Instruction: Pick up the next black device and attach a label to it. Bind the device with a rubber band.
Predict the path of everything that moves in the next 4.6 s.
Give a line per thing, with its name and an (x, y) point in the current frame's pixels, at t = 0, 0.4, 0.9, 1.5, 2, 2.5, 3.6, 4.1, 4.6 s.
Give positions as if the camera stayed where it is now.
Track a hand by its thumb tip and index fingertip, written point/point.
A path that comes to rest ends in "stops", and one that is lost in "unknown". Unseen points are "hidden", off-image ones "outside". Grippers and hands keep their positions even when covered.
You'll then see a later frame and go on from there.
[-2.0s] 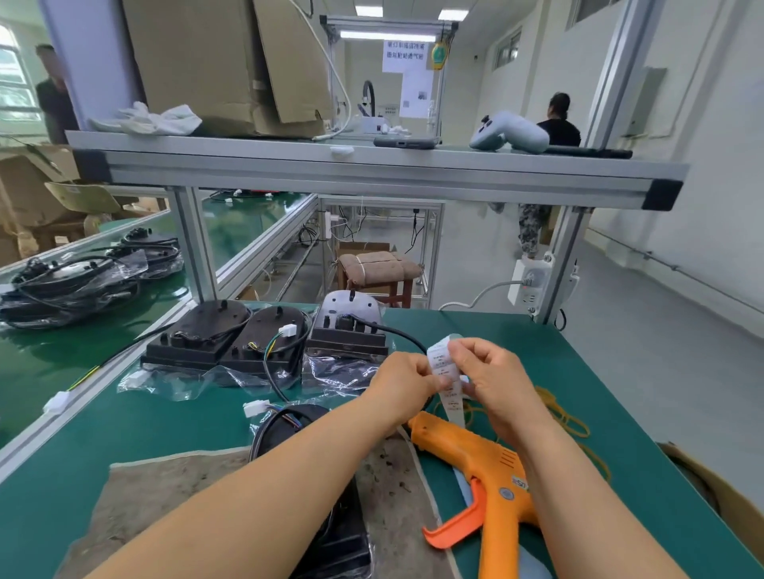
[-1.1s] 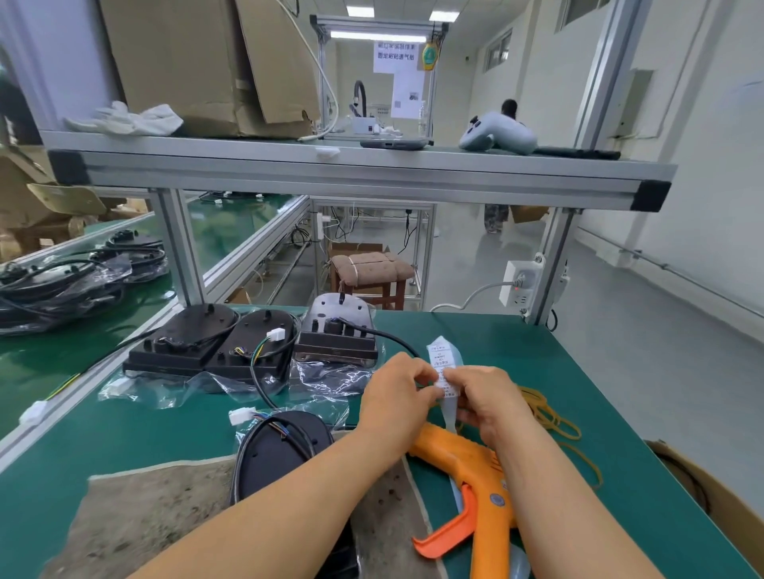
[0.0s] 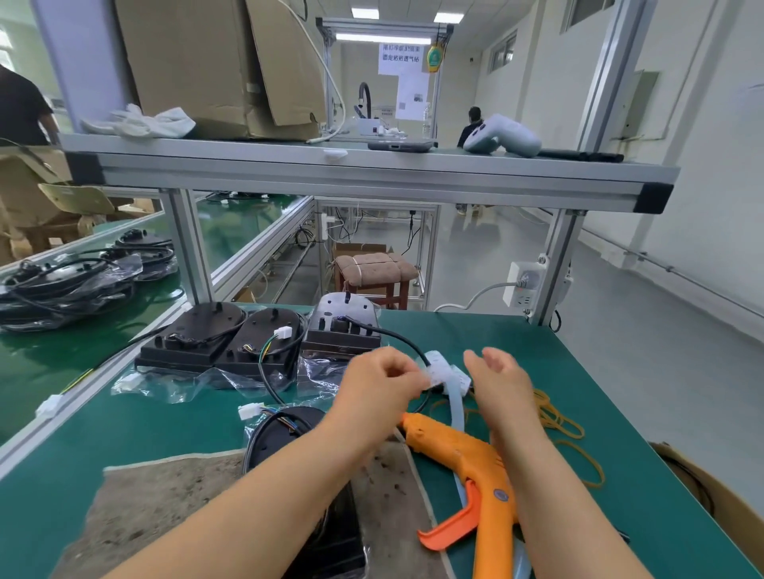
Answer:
small white label: (434, 376) (320, 347) (311, 358) (297, 434) (300, 448) (299, 456) (291, 459) stops
left hand: (424, 378)/(422, 381) (338, 369)/(320, 353) (302, 394)/(290, 373) (294, 410)/(286, 416) (300, 438)/(284, 463) (289, 439)/(274, 463) (309, 451)/(263, 422) (308, 451)/(262, 424) (275, 385)/(258, 370)
right hand: (466, 353)/(466, 352) (333, 366)/(327, 358) (303, 373)/(304, 379) (307, 439)/(311, 441) (329, 420)/(316, 414) (299, 435)/(314, 418) (479, 401)/(486, 409) (471, 418)/(484, 421) (420, 342)/(421, 352)

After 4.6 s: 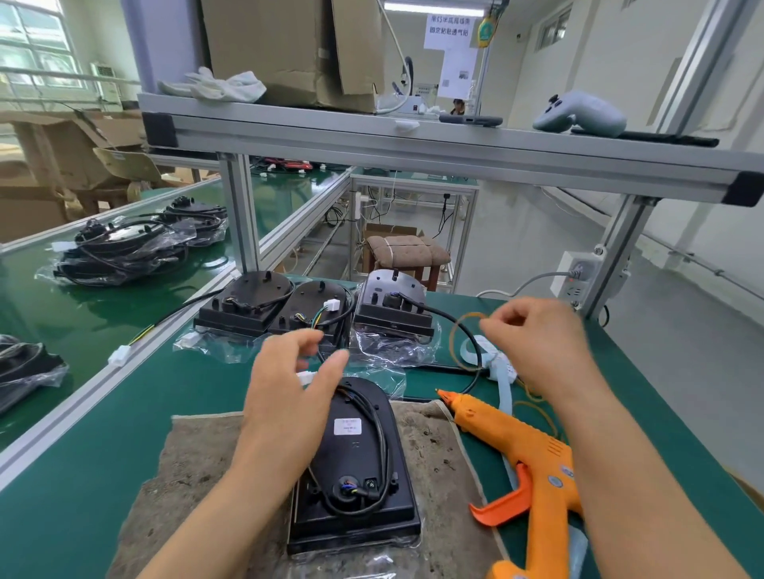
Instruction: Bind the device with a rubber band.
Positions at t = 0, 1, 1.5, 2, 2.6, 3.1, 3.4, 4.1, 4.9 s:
black and red lamp device with cable: (353, 463) (353, 463) (353, 463) (342, 454) (352, 493) (361, 489) (361, 491) (350, 475) (354, 466)
small white label: (347, 426) (347, 426) (347, 426) (338, 441) (356, 491) (363, 483) (364, 484) (353, 466) (360, 454)
tan rubber band: (468, 340) (342, 384) (336, 376) (323, 395) (347, 472) (365, 462) (361, 465) (337, 445) (349, 424)
left hand: (342, 353)/(324, 337) (293, 356)/(285, 375) (305, 347)/(286, 377) (281, 304)/(287, 347) (277, 355)/(283, 395) (283, 392)/(295, 394) (294, 397)/(299, 406) (305, 386)/(304, 390) (290, 387)/(286, 419)
right hand: (482, 323)/(484, 333) (414, 395)/(419, 389) (388, 367)/(383, 377) (410, 312)/(386, 321) (426, 383)/(396, 365) (405, 407)/(397, 354) (415, 419)/(398, 373) (359, 469)/(369, 379) (360, 450)/(373, 378)

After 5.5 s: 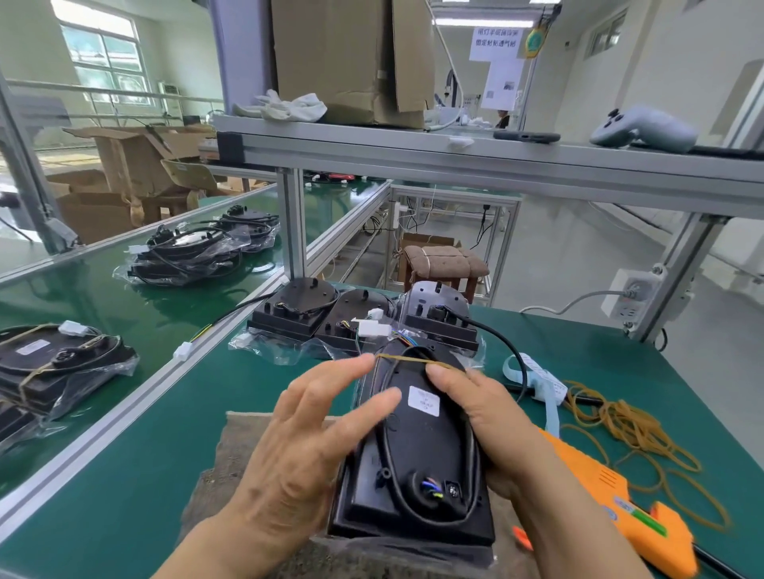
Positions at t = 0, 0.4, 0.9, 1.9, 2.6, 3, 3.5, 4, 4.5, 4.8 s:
black and red lamp device with cable: (418, 442) (390, 432) (407, 478) (405, 488) (405, 488) (405, 488) (405, 488) (406, 443) (407, 415) (413, 428)
tan rubber band: (415, 359) (366, 544) (405, 547) (401, 532) (401, 532) (401, 532) (401, 532) (401, 527) (399, 488) (402, 492)
tan rubber band: hidden hidden hidden hidden (412, 359) (408, 354) (405, 406) (406, 380) (412, 389) (421, 410)
left hand: (363, 431)/(388, 380) (367, 394)/(355, 411) (383, 410)/(364, 381) (376, 420)/(368, 379) (409, 358)/(419, 378) (393, 355)/(395, 358) (367, 374)/(349, 404) (369, 309)/(355, 357) (335, 300)/(352, 346) (351, 358)/(357, 363)
right hand: (417, 377)/(411, 372) (433, 379)/(415, 406) (412, 406)/(429, 391) (597, 423)/(586, 423) (406, 380)/(409, 381) (412, 366)/(403, 381) (467, 410)/(472, 409) (468, 336)/(457, 368) (497, 338)/(474, 361) (498, 376)/(494, 336)

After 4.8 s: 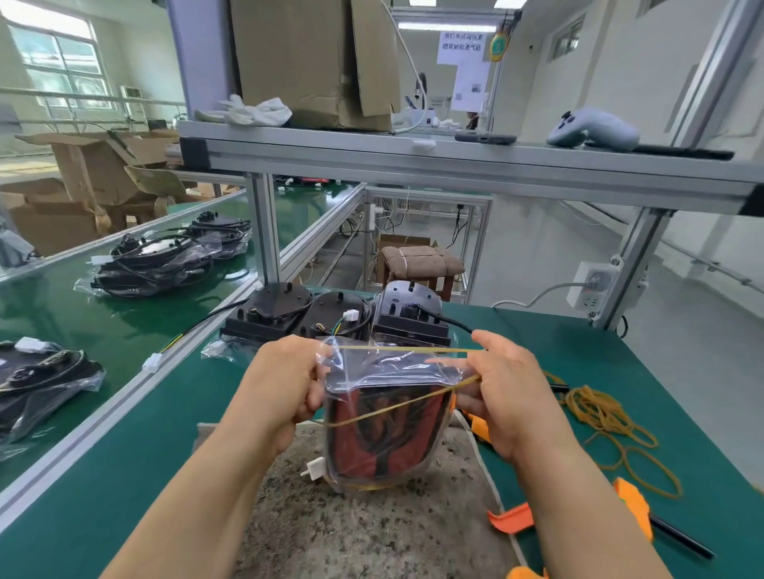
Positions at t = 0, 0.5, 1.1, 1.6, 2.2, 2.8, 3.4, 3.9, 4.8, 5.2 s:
black and red lamp device with cable: (386, 424) (399, 420) (387, 417) (379, 412) (365, 402) (348, 385) (402, 393) (386, 429) (384, 463) (384, 463)
small white label: hidden hidden hidden hidden hidden hidden (394, 389) (386, 427) (381, 453) (381, 453)
tan rubber band: (375, 486) (383, 483) (375, 479) (365, 476) (360, 467) (350, 448) (393, 418) (382, 451) (383, 480) (383, 480)
tan rubber band: (394, 406) (436, 404) (411, 389) (369, 379) (332, 355) (301, 333) (388, 327) (378, 358) (395, 418) (395, 418)
orange hot glue gun: (609, 501) (609, 501) (609, 501) (609, 501) (609, 501) (609, 501) (609, 501) (609, 501) (609, 501) (597, 511)
stained grey cloth: (325, 511) (325, 511) (325, 511) (325, 511) (325, 511) (325, 511) (312, 529) (337, 497) stops
left hand: (324, 359)/(329, 364) (340, 368)/(352, 354) (345, 356)/(343, 344) (326, 354)/(345, 345) (343, 392)/(342, 360) (352, 353)/(320, 335) (341, 491)/(339, 454) (378, 414)/(383, 426) (362, 395)/(353, 375) (365, 394)/(355, 376)
right hand: (466, 368)/(463, 331) (448, 397)/(422, 369) (422, 360)/(393, 348) (417, 354)/(397, 346) (464, 303)/(401, 331) (348, 339)/(367, 312) (441, 337)/(419, 340) (424, 376)/(391, 389) (478, 399)/(498, 400) (515, 463)/(527, 443)

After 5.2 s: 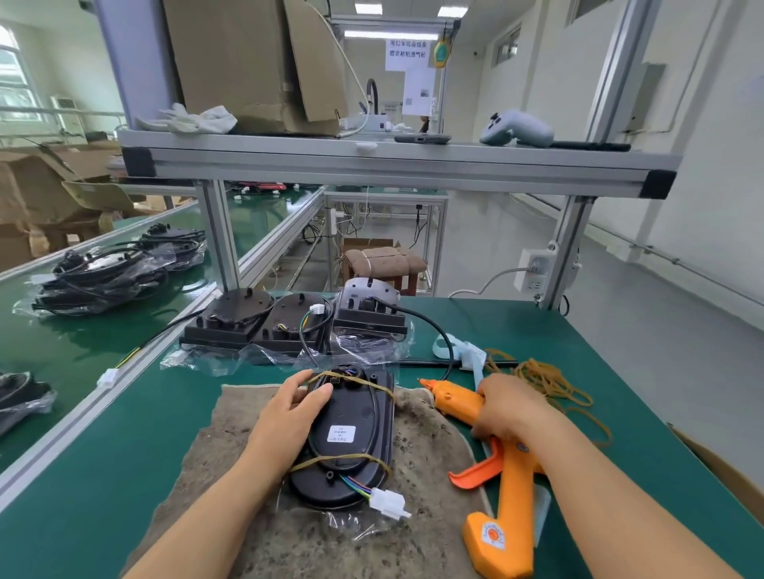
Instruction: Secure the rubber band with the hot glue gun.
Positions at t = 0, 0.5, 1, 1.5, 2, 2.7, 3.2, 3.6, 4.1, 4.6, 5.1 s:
orange hot glue gun: (511, 439) (458, 386) (369, 324) (411, 315) (430, 349) (462, 360) (460, 371) (460, 345) (456, 342) stops
left hand: (328, 383)/(318, 369) (398, 340)/(404, 360) (314, 314)/(333, 326) (342, 346)/(346, 371) (319, 391)/(322, 374) (320, 390)/(321, 375) (320, 389)/(322, 374) (318, 392)/(333, 367) (320, 393)/(348, 378) (341, 398)/(342, 397) (339, 397)/(342, 399)
right hand: (471, 433)/(481, 414) (412, 365)/(412, 345) (414, 301)/(443, 336) (408, 334)/(391, 339) (422, 381)/(426, 379) (460, 395)/(451, 386) (463, 401)/(451, 397) (453, 375)/(452, 371) stops

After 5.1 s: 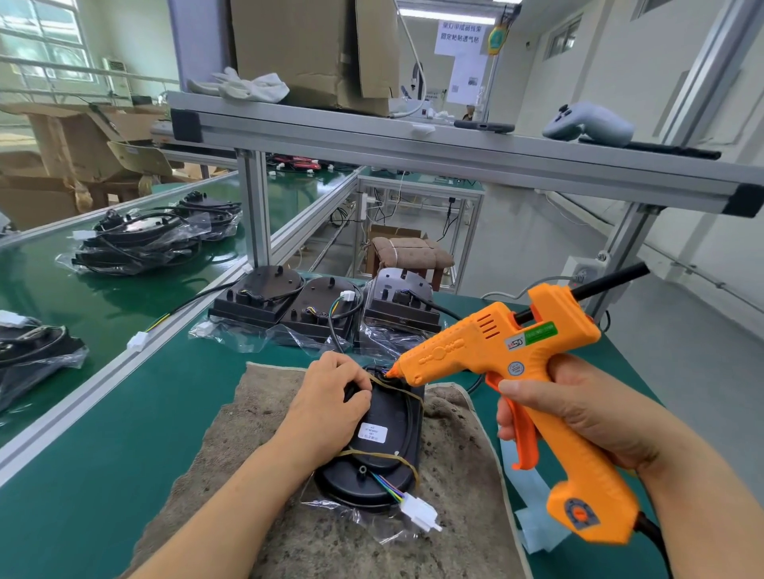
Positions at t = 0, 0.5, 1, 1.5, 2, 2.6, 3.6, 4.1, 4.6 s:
orange hot glue gun: (514, 361) (520, 358) (522, 354) (504, 346) (510, 349) (507, 352) (519, 352) (648, 414) (591, 430)
right hand: (499, 389)/(489, 381) (504, 386)/(493, 375) (496, 379)/(495, 379) (490, 373)/(481, 370) (495, 378)/(486, 370) (493, 381)/(484, 377) (500, 376)/(491, 373) (575, 366)/(590, 342) (599, 435)/(585, 437)

